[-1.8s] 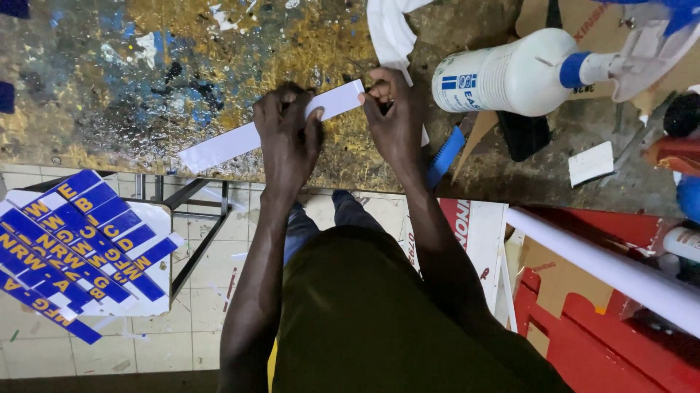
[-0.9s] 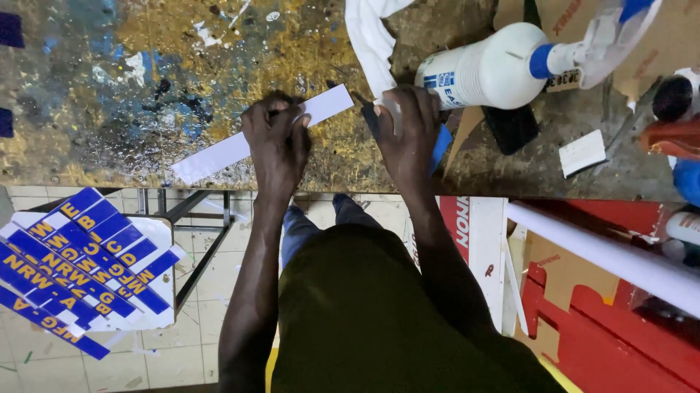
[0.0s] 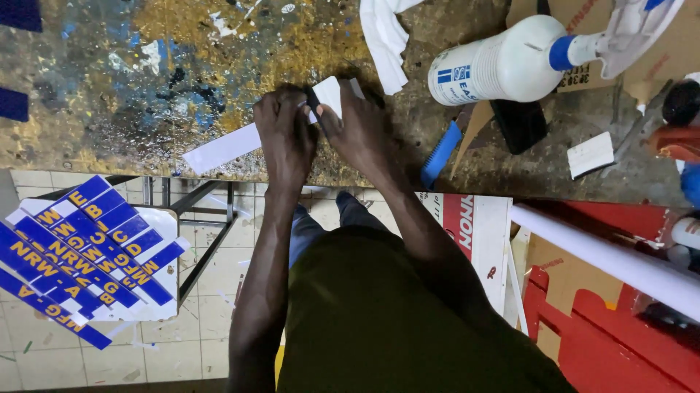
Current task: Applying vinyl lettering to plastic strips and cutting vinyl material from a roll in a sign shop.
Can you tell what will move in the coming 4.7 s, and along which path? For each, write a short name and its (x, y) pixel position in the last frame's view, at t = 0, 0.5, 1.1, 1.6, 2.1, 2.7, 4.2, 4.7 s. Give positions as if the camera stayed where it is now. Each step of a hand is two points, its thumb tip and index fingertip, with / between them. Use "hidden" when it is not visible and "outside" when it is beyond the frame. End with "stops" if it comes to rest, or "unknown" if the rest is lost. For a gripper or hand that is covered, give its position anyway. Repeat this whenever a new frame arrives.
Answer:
white squeegee with black felt edge: (327, 98) (354, 83) (382, 93) (353, 94) (340, 92) (307, 113) (189, 229) (278, 185)
left hand: (309, 105)/(307, 99) (302, 102)/(310, 98) (282, 111)/(278, 96) (184, 165)/(187, 167) (177, 169)/(183, 170) (173, 173)/(180, 177) (148, 210)/(171, 225) (156, 209)/(146, 207)
right hand: (316, 110)/(333, 85) (339, 88)/(361, 60) (374, 82)/(398, 52) (341, 93)/(369, 59) (322, 93)/(354, 55) (286, 106)/(319, 74) (173, 232)/(175, 178) (265, 190)/(275, 141)

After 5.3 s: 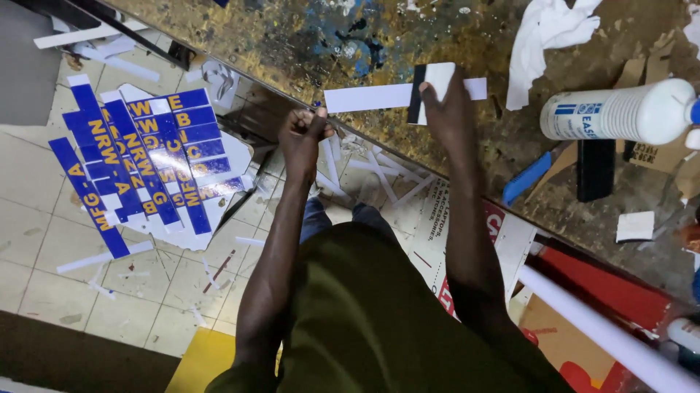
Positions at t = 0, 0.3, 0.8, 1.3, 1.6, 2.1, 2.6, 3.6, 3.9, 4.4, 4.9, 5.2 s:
white squeegee with black felt edge: (432, 92) (335, 88) (350, 115) (411, 158) (420, 160) (554, 153) (540, 137) (560, 64) (574, 52) (570, 69) (569, 72) (586, 46)
white cloth rag: (544, 35) (544, 35) (544, 35) (544, 35) (544, 35) (564, 37) outside (571, 30) (589, 32) (587, 29) (558, 45) (602, 34)
left hand: (322, 112)/(311, 125) (324, 110)/(314, 125) (345, 142)/(349, 158) (323, 156)/(333, 176) (350, 128)/(338, 126) (520, 97)/(504, 72) (556, 12)/(531, 18) (512, 38)/(527, 24) (549, 60)/(540, 33) (540, 37)/(537, 30) (516, 64)/(529, 58) (556, 65)/(572, 47)
right hand: (424, 84)/(439, 71) (330, 90)/(342, 59) (357, 106)/(358, 85) (415, 154)/(409, 130) (423, 147)/(427, 121) (574, 150)/(607, 139) (557, 136)/(539, 123) (592, 49)/(577, 36) (585, 32)/(605, 29) (581, 53)/(609, 34) (592, 57)/(612, 35) (597, 41)/(634, 25)

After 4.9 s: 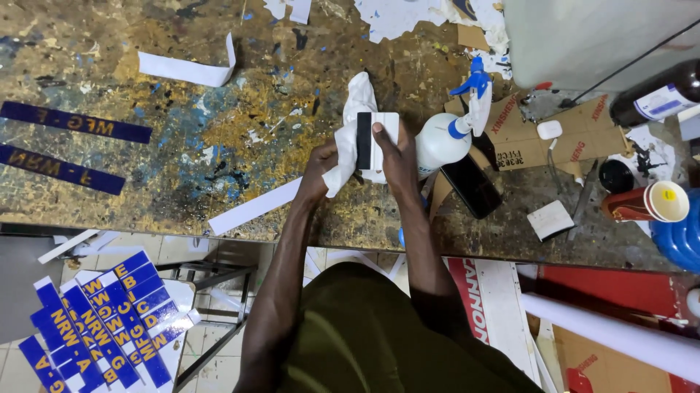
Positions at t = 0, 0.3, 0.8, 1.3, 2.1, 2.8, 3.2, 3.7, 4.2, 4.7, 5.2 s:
plastic sign strip, white back and blue MFG - D front: (275, 199) (275, 199) (275, 199) (275, 199) (290, 194) (287, 199) (282, 198) (280, 197) (284, 197) (278, 201) (285, 199)
white squeegee with black felt edge: (377, 140) (380, 119) (361, 171) (376, 121) (344, 175) (230, 219) (248, 209) (346, 168) (365, 167) (358, 195) (304, 185)
white cloth rag: (351, 129) (356, 117) (363, 117) (355, 117) stops
left hand: (347, 147)/(355, 140) (360, 141)/(368, 125) (355, 120)/(366, 116) (357, 134)/(365, 136) (236, 234)/(228, 217) (207, 231)/(203, 242) (232, 221)/(231, 227) (230, 218)/(232, 222) (230, 219)/(232, 224) (324, 215)/(321, 208) (292, 226)/(275, 201)
right hand: (376, 127)/(395, 106) (380, 115)/(404, 94) (359, 147)/(367, 122) (368, 126)/(393, 97) (329, 172)/(352, 147) (222, 230)/(233, 202) (242, 214)/(255, 187) (335, 167)/(358, 143) (353, 164)/(373, 145) (349, 184)/(372, 161) (296, 192)/(308, 175)

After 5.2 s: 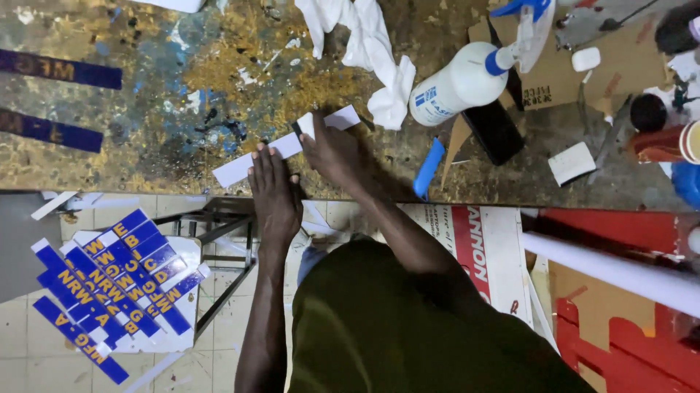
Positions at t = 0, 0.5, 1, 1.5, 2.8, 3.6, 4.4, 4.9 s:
plastic sign strip, white back and blue MFG - D front: (287, 146) (286, 145) (283, 148) (282, 149) (266, 152) (266, 155) (256, 164) (277, 150)
white squeegee with black felt edge: (306, 130) (321, 117) (376, 104) (363, 108) (278, 146) (232, 166) (276, 152) (261, 163)
left hand: (296, 176)/(275, 149) (299, 175)/(273, 148) (298, 176)/(272, 150) (254, 194)/(227, 174) (228, 207)/(220, 185) (228, 215)/(224, 188) (211, 218)/(194, 194) (273, 199)/(239, 163)
right hand: (298, 138)/(310, 118) (313, 123)/(330, 97) (364, 104)/(387, 85) (355, 105)/(372, 74) (254, 146)/(281, 127) (226, 164)/(235, 134) (258, 143)/(292, 116) (251, 164)/(271, 140)

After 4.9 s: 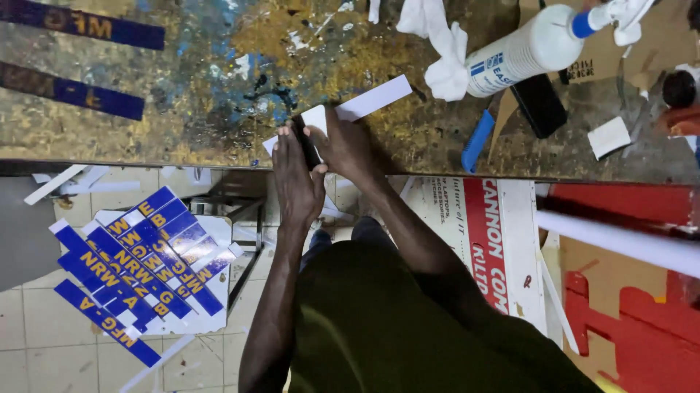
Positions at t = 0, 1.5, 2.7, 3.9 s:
plastic sign strip, white back and blue MFG - D front: (338, 115) (336, 121) (265, 211) (402, 215)
white squeegee with black felt edge: (312, 131) (433, 91) stops
left hand: (330, 168)/(290, 130) (294, 186)/(261, 177) (170, 258)/(198, 214) (336, 256)/(348, 242)
right hand: (303, 132)/(320, 107) (354, 122)/(354, 110) (295, 202)/(292, 191) (379, 278)/(351, 264)

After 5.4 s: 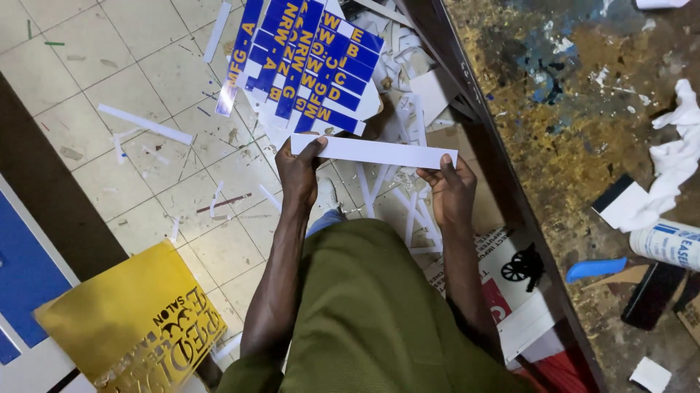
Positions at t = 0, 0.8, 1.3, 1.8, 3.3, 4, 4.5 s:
plastic sign strip, white back and blue MFG - D front: (374, 152) (332, 122) (346, 121) (344, 121) (342, 111) stops
left hand: (325, 134)/(318, 131) (269, 129)/(284, 136) (300, 154)/(299, 138) (317, 165)/(308, 145) (317, 159)/(324, 157) (359, 193)/(367, 192) (476, 301)/(510, 314)
right hand: (446, 155)/(439, 154) (386, 99)/(381, 102) (405, 84)/(392, 80) (348, 120)/(349, 116) (353, 151)/(352, 147) (385, 201)/(378, 190) (534, 306)/(486, 275)

